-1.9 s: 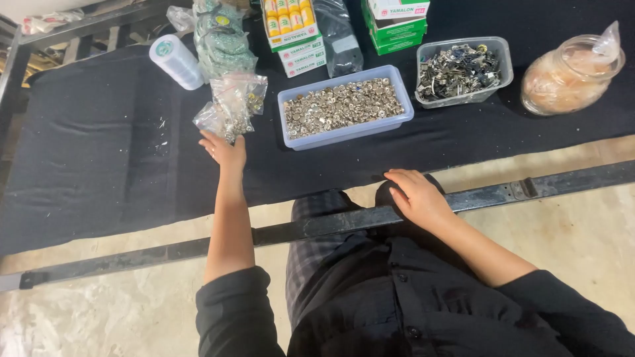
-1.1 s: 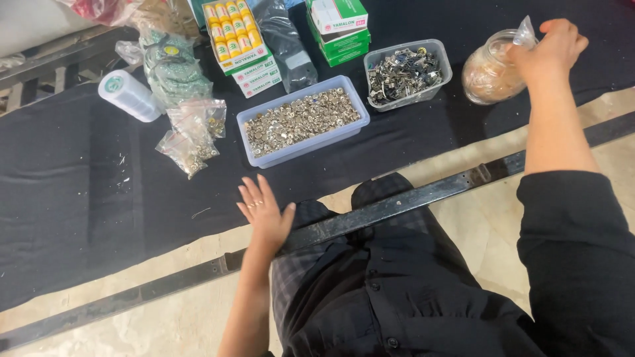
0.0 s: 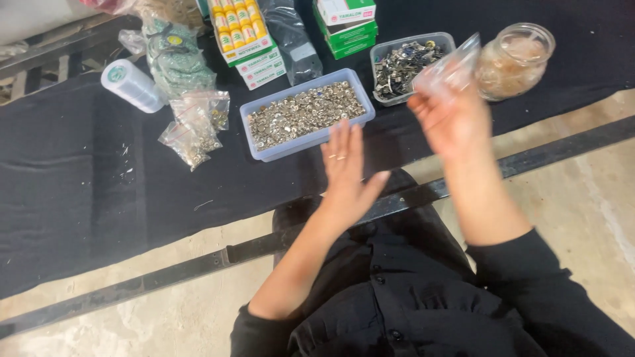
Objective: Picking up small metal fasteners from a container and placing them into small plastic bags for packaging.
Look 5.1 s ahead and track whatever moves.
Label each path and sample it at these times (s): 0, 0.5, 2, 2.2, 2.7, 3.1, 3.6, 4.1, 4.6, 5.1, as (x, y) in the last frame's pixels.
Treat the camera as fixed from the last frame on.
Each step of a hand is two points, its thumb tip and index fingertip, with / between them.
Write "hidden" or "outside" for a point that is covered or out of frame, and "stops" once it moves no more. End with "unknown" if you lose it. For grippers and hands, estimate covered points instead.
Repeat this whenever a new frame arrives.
small clear zip bag: (449, 69) (349, 139) (340, 183) (343, 179) (338, 176) (347, 211) (342, 233) (293, 197) stops
left hand: (384, 172)/(357, 127) (332, 154)/(320, 125) (349, 181)/(350, 154) (343, 175)/(353, 174) (346, 174)/(348, 164) (355, 218)/(356, 199) (353, 249)/(359, 227) (301, 195)/(304, 171) stops
right hand: (432, 79)/(444, 67) (393, 133)/(360, 137) (352, 164)/(349, 164) (355, 160)/(352, 155) (349, 177)/(342, 171) (355, 224)/(344, 213) (345, 249)/(364, 250) (308, 130)/(306, 131) (278, 135)/(268, 131) (297, 110)/(289, 113)

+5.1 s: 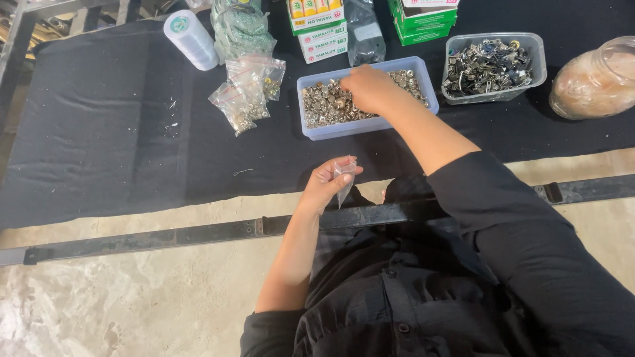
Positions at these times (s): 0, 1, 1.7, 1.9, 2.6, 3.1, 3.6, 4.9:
small clear zip bag: (343, 179) (314, 88) (347, 88) (346, 92) (349, 95) (335, 85) (338, 90) (347, 86)
left hand: (351, 176)/(353, 158) (329, 92)/(313, 69) (358, 96)/(346, 73) (360, 99)/(351, 79) (365, 107)/(358, 80) (348, 92)/(333, 67) (353, 98)/(338, 72) (354, 95)/(346, 74)
right hand: (354, 92)/(346, 94) (373, 112)/(368, 86) (373, 77)/(353, 76) (367, 90)/(352, 91) (366, 98)/(360, 102) (386, 104)/(382, 80) (384, 91)/(374, 84) (359, 76)/(347, 67)

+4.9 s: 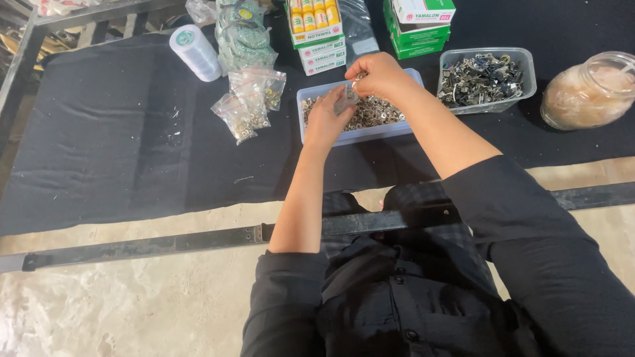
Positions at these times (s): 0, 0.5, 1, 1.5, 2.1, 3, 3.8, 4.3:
small clear zip bag: (346, 97) (347, 98) (346, 96) (345, 97) (315, 81) (344, 92) stops
pinch of silver metal fasteners: hidden hidden hidden hidden (385, 106) (369, 79) (351, 73) hidden
left hand: (353, 106)/(346, 86) (354, 104)/(343, 86) (353, 102)/(342, 86) (352, 103)/(341, 84) (321, 83)/(314, 72) (354, 99)/(344, 79) stops
right hand: (357, 88)/(347, 79) (355, 84)/(345, 81) (352, 78)/(338, 78) (361, 76)/(349, 76) (384, 113)/(378, 104) (370, 76)/(365, 70) (360, 74)/(342, 75) (350, 74)/(335, 71)

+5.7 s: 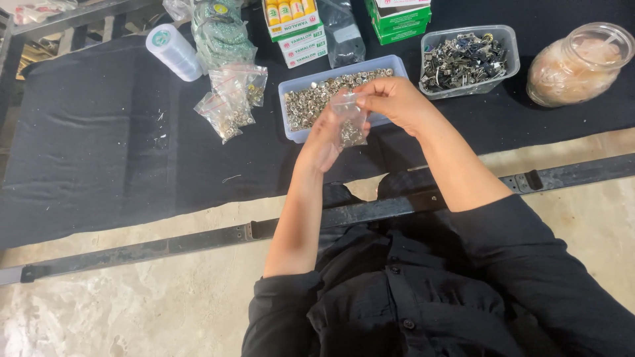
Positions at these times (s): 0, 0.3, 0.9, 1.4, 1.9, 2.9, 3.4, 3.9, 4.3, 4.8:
small clear zip bag: (348, 120) (352, 128) (346, 137) (261, 137) (192, 120) (200, 115) stops
small clear zip bag: hidden hidden hidden hidden hidden hidden (596, 43) (615, 2) (406, 95) (369, 134)
left hand: (330, 106)/(345, 90) (364, 144)/(365, 137) (350, 145)/(352, 138) (259, 138)/(267, 135) (189, 127)/(187, 117) (215, 131)/(175, 119) (333, 189)/(316, 159) (334, 188)/(318, 157) (406, 158)/(379, 108) (346, 131)/(356, 109)
right hand: (355, 101)/(357, 99) (361, 111)/(362, 108) (359, 124)/(359, 120) (374, 166)/(364, 156) (380, 188)/(371, 187) (521, 79)/(540, 70) (614, 33)/(604, 35) outside (432, 94)/(434, 90) (415, 140)/(393, 136)

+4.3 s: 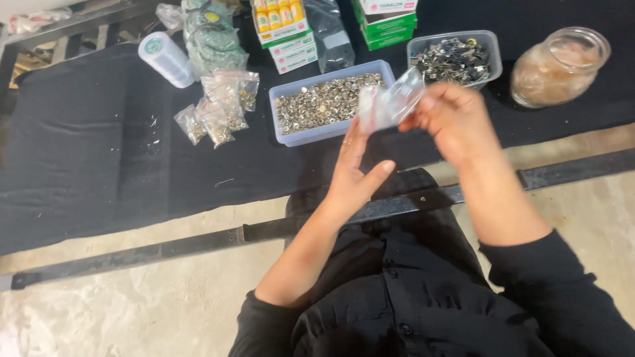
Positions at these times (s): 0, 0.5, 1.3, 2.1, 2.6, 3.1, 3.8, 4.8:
small clear zip bag: (391, 102) (355, 140) (355, 169) (352, 226) (372, 239) (373, 245) (337, 207) (291, 89)
left hand: (392, 163)/(364, 114) (332, 138)/(341, 116) (371, 166)/(368, 152) (376, 204)/(373, 212) (374, 209)/(384, 215) (380, 226)/(390, 212) (356, 215)/(360, 197) (310, 86)/(288, 69)
right hand: (416, 101)/(417, 97) (399, 145)/(379, 142) (381, 175)/(374, 164) (375, 205)/(370, 204) (380, 214)/(377, 218) (378, 224)/(371, 224) (354, 197)/(357, 200) (339, 111)/(335, 104)

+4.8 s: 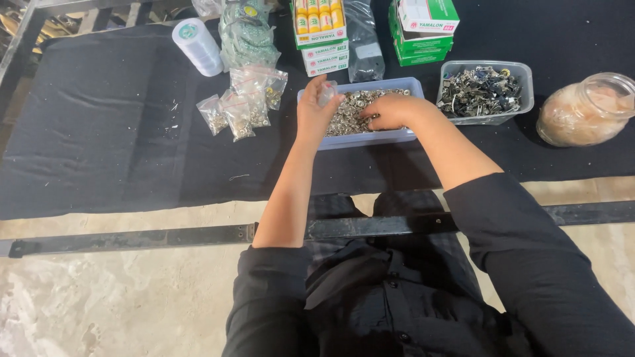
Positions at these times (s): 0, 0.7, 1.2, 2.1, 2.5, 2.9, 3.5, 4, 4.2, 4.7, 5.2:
small clear zip bag: (325, 95) (331, 100) (344, 96) (347, 96) (347, 94) (346, 94) (347, 94) (326, 84) (325, 85) (333, 89) (340, 94)
pinch of silver metal fasteners: (369, 118) (374, 104) (379, 95) (355, 83) (354, 76) (354, 75) hidden hidden hidden hidden hidden
pinch of silver metal fasteners: hidden hidden hidden hidden hidden hidden hidden (377, 113) (378, 112) (380, 99) (377, 85)
left hand: (345, 96)/(325, 76) (348, 104)/(332, 81) (362, 101)/(344, 78) (361, 102)/(351, 78) (361, 99)/(351, 76) (361, 99)/(350, 79) (358, 98)/(346, 77) (341, 87)/(324, 71) (340, 86)/(323, 71) (349, 91)/(331, 73) (354, 97)/(342, 74)
right hand: (370, 123)/(365, 116) (371, 96)/(368, 91) (377, 89)/(374, 82) (354, 80)/(351, 76) (364, 81)/(350, 77) (362, 82)/(345, 77) (364, 79)/(349, 76) (378, 123)/(374, 102) (380, 120)/(370, 111) (382, 100)/(374, 89) (378, 87)/(372, 79)

